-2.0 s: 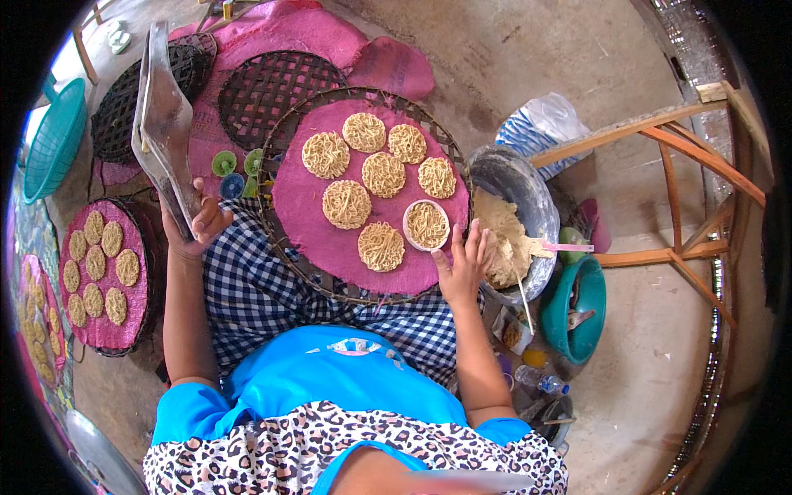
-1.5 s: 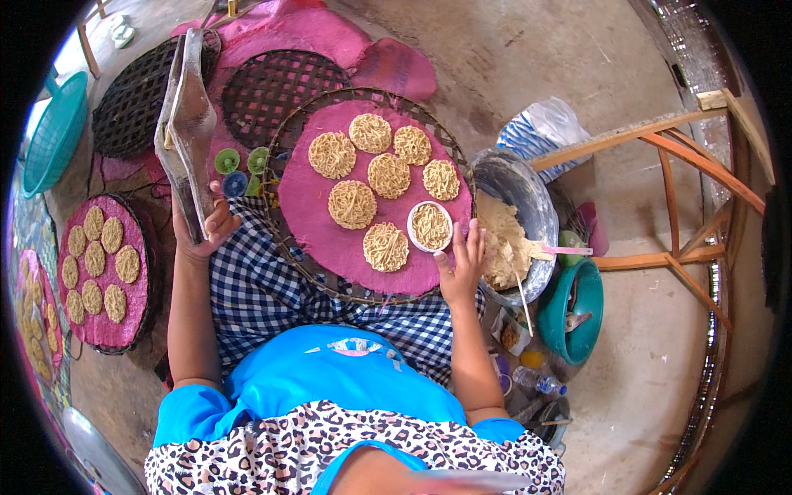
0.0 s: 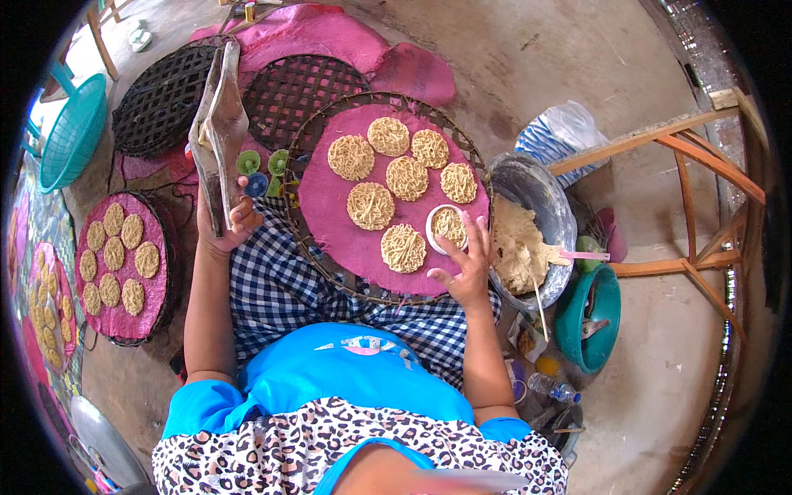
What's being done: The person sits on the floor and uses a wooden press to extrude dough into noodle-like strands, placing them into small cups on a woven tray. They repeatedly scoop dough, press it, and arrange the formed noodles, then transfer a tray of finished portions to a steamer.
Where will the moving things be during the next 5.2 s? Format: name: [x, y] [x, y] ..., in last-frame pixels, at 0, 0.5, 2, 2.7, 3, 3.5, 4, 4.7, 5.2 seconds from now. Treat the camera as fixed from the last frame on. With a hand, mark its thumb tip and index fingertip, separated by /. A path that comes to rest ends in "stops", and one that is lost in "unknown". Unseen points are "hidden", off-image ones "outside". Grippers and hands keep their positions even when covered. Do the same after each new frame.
wooden dough press: [220, 130] [227, 129] [283, 125] stops
white ring mold: [448, 229] [449, 229] [453, 338] [453, 338] [453, 338] [453, 338] [453, 338] [453, 338] hidden
pink liner with eight noodle rounds: [394, 198] [394, 198] [394, 198] [394, 198] [394, 198] [394, 198] [394, 198] [396, 190] [398, 179]
dark woven bamboo tray: [304, 101] [304, 101] [304, 101] [301, 101] [301, 95] outside [444, 34] [567, 324] [517, 327]
left hand: [208, 175]/[245, 178] [205, 156]/[254, 155] [223, 123]/[222, 128] [253, 105]/[247, 112] [262, 100]/[258, 105] [240, 23]/[238, 22] [316, 50]/[324, 40] [415, 292]/[435, 281] [437, 239]/[455, 221]
right hand: [426, 272]/[439, 236] [428, 254]/[473, 210] [483, 296]/[489, 282] [477, 289]/[482, 274] [483, 296]/[490, 282] [492, 289]/[501, 275] [565, 278]/[553, 223] [576, 419]/[596, 400] [553, 413]/[571, 384]

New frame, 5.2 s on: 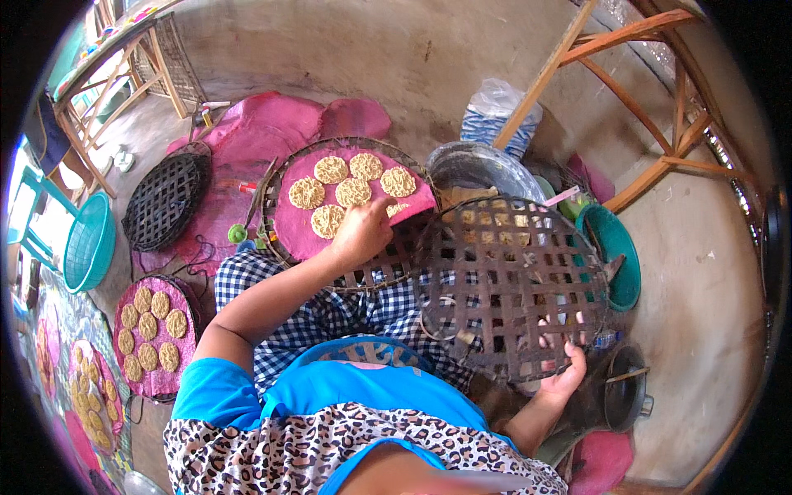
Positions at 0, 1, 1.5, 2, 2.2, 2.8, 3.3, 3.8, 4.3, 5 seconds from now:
pink liner with eight noodle rounds: [350, 200] [372, 240] [212, 175] [312, 115] [319, 126] [329, 119] [287, 132] [293, 133] [281, 148] [129, 287]
dark woven bamboo tray: [511, 287] [383, 241] [214, 182] [325, 119] [335, 130] [340, 124] [294, 136] [300, 137] [287, 149] [127, 289]
small green cup: [236, 234] [236, 234] [236, 234] [232, 240] [230, 242] [224, 250] [141, 381] [180, 347] [124, 292] hidden
small blue cup: [246, 246] [246, 246] [246, 246] [246, 246] [246, 246] hidden hidden [185, 347] stops
left hand: [384, 226]/[394, 208] [389, 274]/[370, 223] [163, 270]/[163, 258] [258, 232]/[252, 220] [254, 233]/[247, 223] [236, 258]/[217, 243] [151, 378]/[135, 385] [199, 345]/[173, 339] [139, 287]/[120, 291] [81, 352]/[100, 323]
right hand: [571, 344]/[581, 312] [448, 297]/[450, 268] [302, 177]/[288, 171] [404, 152]/[398, 139] [410, 173]/[390, 153] [397, 160]/[412, 131] [370, 161]/[382, 135] [377, 165]/[389, 139] [366, 174]/[374, 150] [188, 242]/[182, 244]

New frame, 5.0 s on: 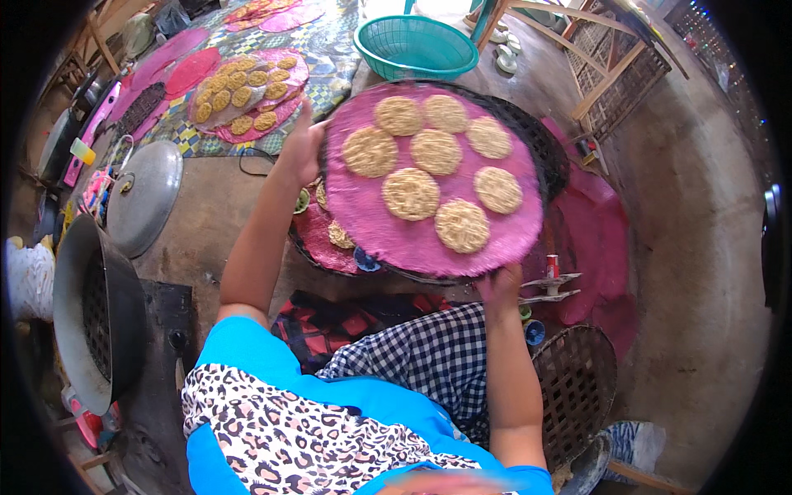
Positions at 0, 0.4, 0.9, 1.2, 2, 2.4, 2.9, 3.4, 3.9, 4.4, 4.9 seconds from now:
pink liner with eight noodle rounds: [433, 179] [360, 199] stops
dark woven bamboo tray: [433, 183] [361, 199] stops
left hand: [303, 99]/[354, 118] [253, 173]/[278, 175] [262, 179]/[277, 183] [260, 212]/[251, 209] [327, 320]/[313, 290] [326, 319]/[313, 290] [328, 303]/[315, 282] [455, 420]/[455, 403] [411, 423]/[415, 407] [459, 393]/[454, 383] [473, 400]/[466, 392]
right hand: [504, 245]/[495, 228] [420, 236]/[439, 214] [414, 243]/[437, 227] [445, 242]/[456, 227] [482, 316]/[494, 301] [452, 394]/[464, 383] [463, 434]/[465, 419] [479, 408]/[476, 405] [424, 378]/[426, 373] [517, 394]/[508, 368] [530, 429]/[527, 410]

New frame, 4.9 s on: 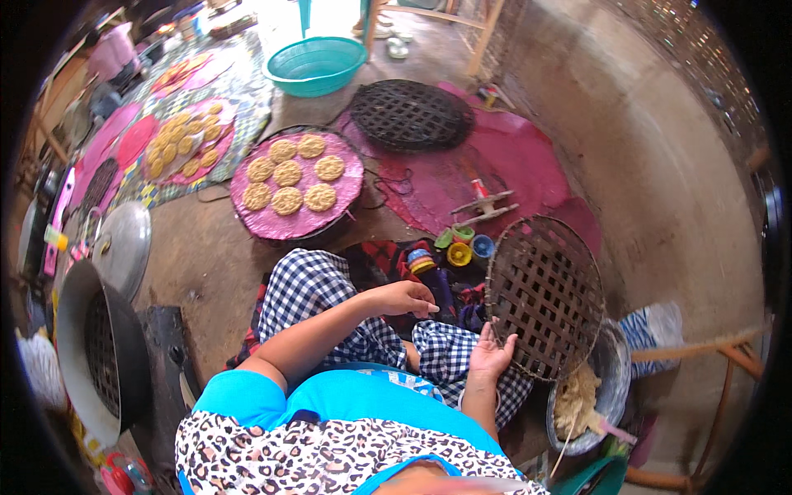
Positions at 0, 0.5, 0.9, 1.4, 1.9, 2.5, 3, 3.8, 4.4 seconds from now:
pink liner with eight noodle rounds: [297, 184] [297, 184] [297, 184] [297, 184] [297, 184] [297, 184] [297, 184] [289, 182] [260, 163]
dark woven bamboo tray: [297, 186] [297, 186] [297, 186] [297, 186] [297, 186] [297, 186] [297, 186] [288, 183] [256, 166]
brown woven tray with pale rim: [544, 298] [553, 254] stops
corded tray stack with nine noodle rounds: [301, 198] [301, 198] [301, 198] [301, 198] [301, 198] [301, 198] [301, 198] [295, 193] [265, 181]
left hand: [436, 308]/[432, 308] [279, 217]/[285, 215] [214, 217]/[216, 219] [239, 195]/[235, 199] [217, 176]/[218, 179] [191, 127]/[200, 130] [199, 136]/[204, 138] [212, 106]/[218, 123] [148, 72]/[155, 97]
right hand: [520, 336]/[509, 321] [440, 262]/[435, 255] [391, 203]/[401, 199] [427, 192]/[429, 190] [464, 162]/[467, 155] [445, 119]/[440, 110] [423, 104]/[413, 105] [384, 65]/[380, 76] outside

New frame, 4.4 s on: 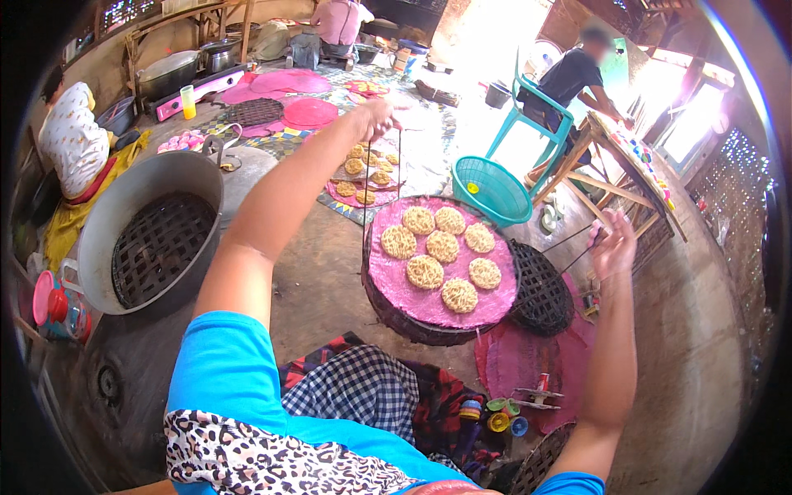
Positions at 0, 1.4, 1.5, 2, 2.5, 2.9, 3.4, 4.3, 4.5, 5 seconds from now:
pink liner with eight noodle rounds: [442, 262] [135, 222] [137, 231] [143, 229] [147, 222] stops
dark woven bamboo tray: [442, 265] [140, 225] [142, 234] stops
corded tray stack with nine noodle rounds: [437, 280] [148, 243] [149, 248] [156, 249] [154, 243] stops
left hand: [416, 103]/[401, 127] [71, 101]/[70, 124] [71, 108]/[68, 133] [115, 116]/[113, 139] [110, 59]/[145, 44] [348, 125]/[354, 124] [464, 370]/[459, 367] [282, 204]/[279, 210] [272, 185]/[262, 191] [245, 157]/[241, 155]
right hand: [621, 211]/[608, 211] [181, 34]/[192, 54] [179, 45]/[192, 65] [117, 135]/[139, 106] [162, 180]/[161, 162] [361, 388]/[361, 362] outside [339, 320]/[344, 300] [315, 316]/[322, 278] [307, 322]/[318, 281]

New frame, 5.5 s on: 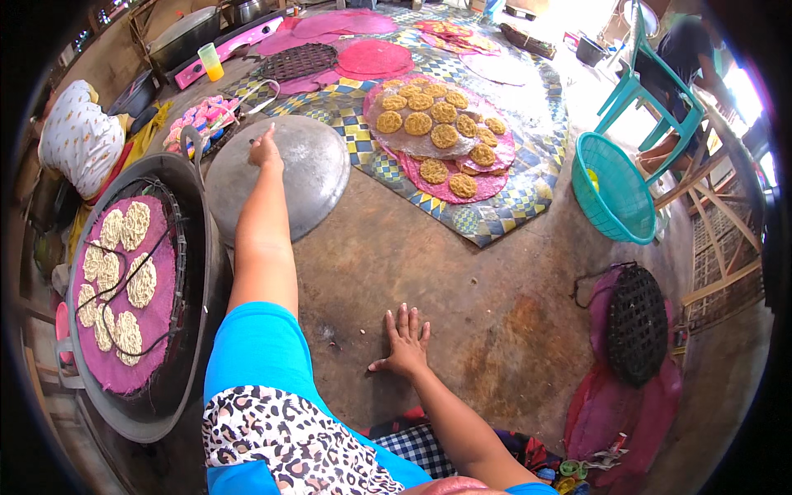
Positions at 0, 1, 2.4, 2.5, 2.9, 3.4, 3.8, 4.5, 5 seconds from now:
large metal steamer lid: [277, 177] [504, 200] [59, 323] [69, 317] [103, 317] [128, 304] [130, 301] [118, 365] [118, 365]
left hand: [272, 123]/[271, 134] [484, 83]/[468, 73] unknown

